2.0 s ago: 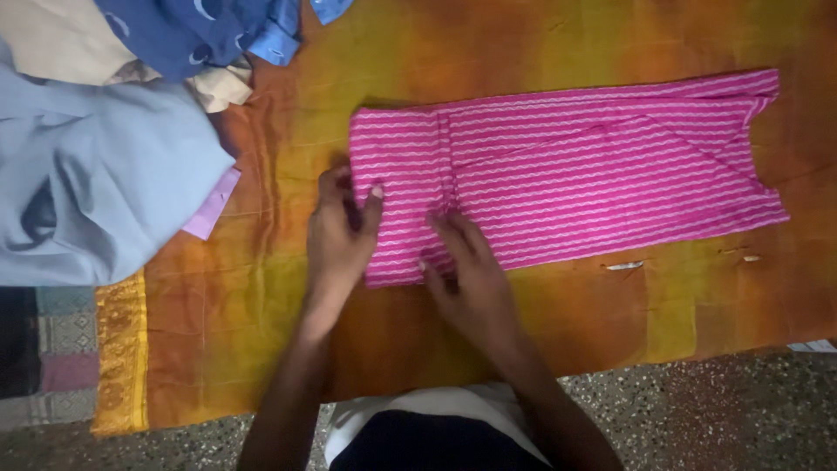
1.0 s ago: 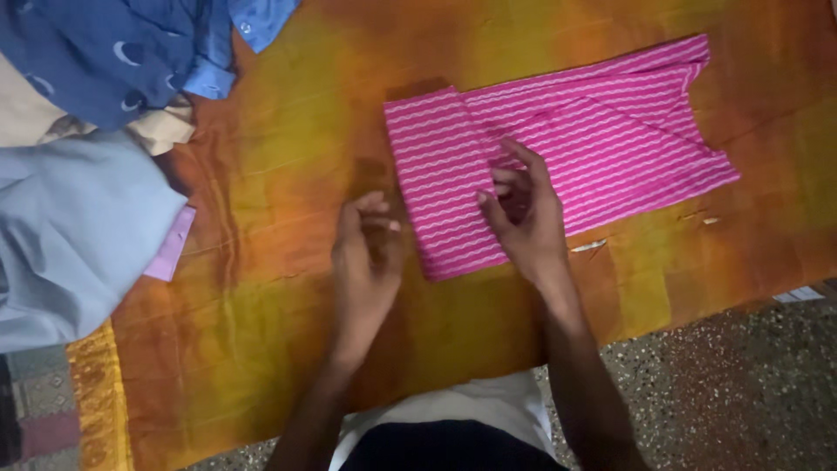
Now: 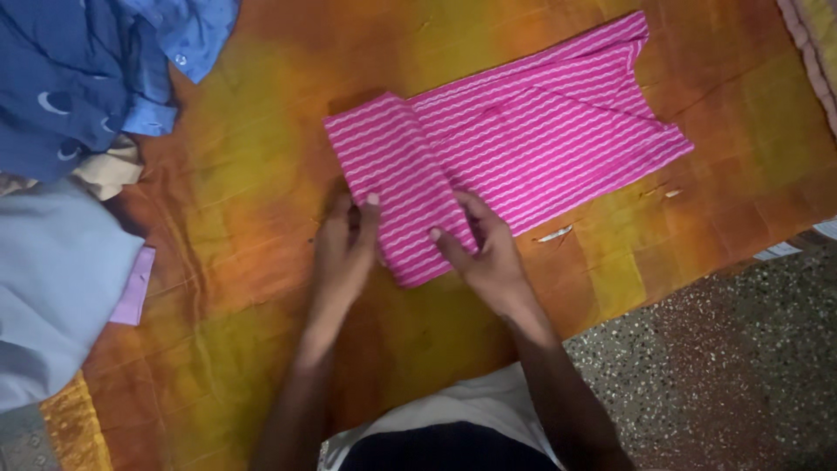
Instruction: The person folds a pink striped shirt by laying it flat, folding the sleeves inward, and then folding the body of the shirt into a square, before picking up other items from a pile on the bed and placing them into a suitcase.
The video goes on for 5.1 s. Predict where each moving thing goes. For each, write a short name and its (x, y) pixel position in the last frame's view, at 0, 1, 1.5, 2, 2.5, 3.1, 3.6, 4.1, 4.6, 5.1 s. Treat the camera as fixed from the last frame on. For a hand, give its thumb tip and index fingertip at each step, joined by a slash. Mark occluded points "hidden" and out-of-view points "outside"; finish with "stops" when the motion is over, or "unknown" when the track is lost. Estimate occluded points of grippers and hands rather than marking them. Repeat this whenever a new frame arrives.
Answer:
pink striped shirt: (504, 154) (497, 156) (494, 156) (496, 160) (493, 159) (472, 174) (461, 177) (465, 175) (491, 162) (503, 149)
left hand: (374, 195)/(379, 191) (344, 204)/(366, 213) (357, 205)/(370, 212) (364, 200)/(373, 199) (371, 190)/(373, 196) (228, 256)/(273, 235) (268, 176)/(251, 135) (259, 178)/(255, 168) (356, 111)/(352, 96) (433, 109)/(439, 83)
right hand: (433, 235)/(437, 196) (403, 223)/(410, 175) (399, 211)/(389, 184) (397, 199)/(397, 152) (485, 208)/(477, 172) (355, 285)/(340, 244) (360, 282)/(383, 220) (339, 287)/(370, 218) (442, 246)/(497, 193) (490, 217)/(534, 180)

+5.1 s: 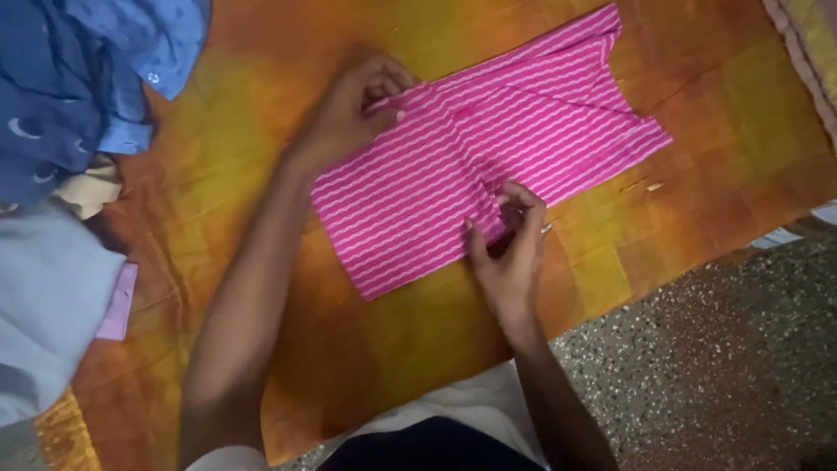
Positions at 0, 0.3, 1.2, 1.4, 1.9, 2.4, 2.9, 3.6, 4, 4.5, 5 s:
pink striped shirt: (477, 154) (476, 159) (458, 159) (447, 161) (344, 225) (421, 198) (444, 200) (444, 184) (452, 178) (439, 181) (446, 234)
left hand: (406, 118)/(410, 91) (415, 122)/(420, 88) (303, 168)/(301, 184) (292, 178)/(288, 194) (150, 247)/(151, 259) (312, 118)/(309, 143) (453, 68)/(448, 85) (387, 142)/(385, 115) (338, 190)/(376, 161) (334, 233)/(356, 210) (388, 347)/(403, 323)
right hand: (468, 223)/(509, 184) (474, 230)/(503, 195) (351, 287)/(346, 239) (347, 278)/(334, 254) (265, 388)/(243, 359) (418, 282)/(427, 254) (534, 200)/(556, 173) (522, 197)/(545, 176) (414, 296)/(427, 251) (447, 273)/(445, 253) (518, 306)/(512, 285)

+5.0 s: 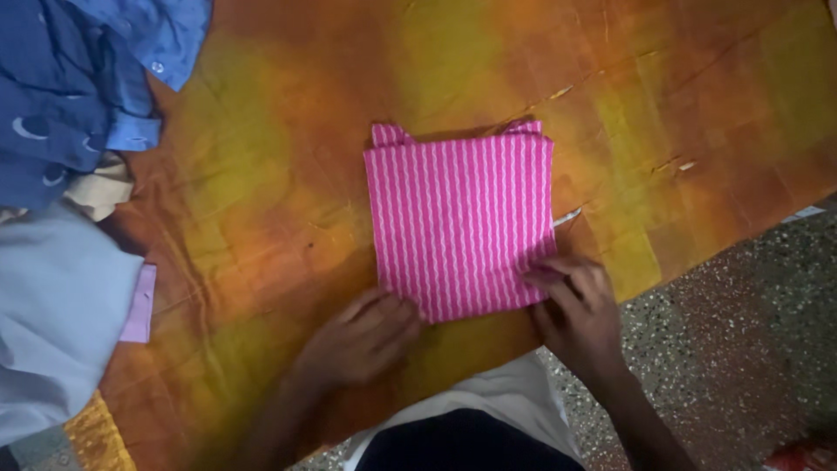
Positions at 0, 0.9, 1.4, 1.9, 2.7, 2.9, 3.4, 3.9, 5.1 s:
pink striped shirt: (462, 222) (456, 226) (459, 226) (457, 202) (456, 192) (456, 191) (459, 179) stops
left hand: (403, 341)/(418, 317) (377, 275)/(416, 261) (382, 263)/(415, 252) (384, 245)/(388, 213) (383, 187)/(376, 224) (379, 184)/(378, 219) (378, 160)/(371, 185) (375, 164)/(369, 174) (388, 219)/(406, 177)
right hand: (537, 296)/(531, 275) (553, 265)/(531, 256) (527, 246)/(509, 246) (535, 226)/(533, 222) (535, 163)/(528, 182) (539, 157)/(527, 184) (535, 141)/(532, 154) (529, 150)/(552, 138) (520, 200)/(509, 173)

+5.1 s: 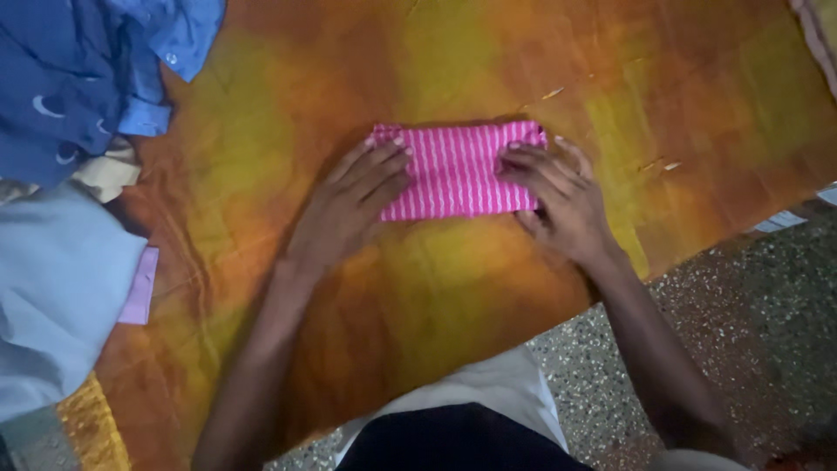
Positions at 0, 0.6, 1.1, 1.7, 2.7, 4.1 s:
pink striped shirt: (455, 171) (438, 178) (392, 240) (386, 260) (381, 263) (412, 292)
left hand: (388, 213)/(407, 172) (368, 166)/(368, 156) (416, 126)/(424, 115) (253, 213)/(259, 211) (316, 305)/(306, 292) (378, 368)/(381, 332)
right hand: (516, 198)/(506, 172) (498, 147)/(505, 113) (412, 314)/(430, 246) (483, 267)/(474, 249) (444, 225)/(442, 202) (482, 265)/(451, 277)

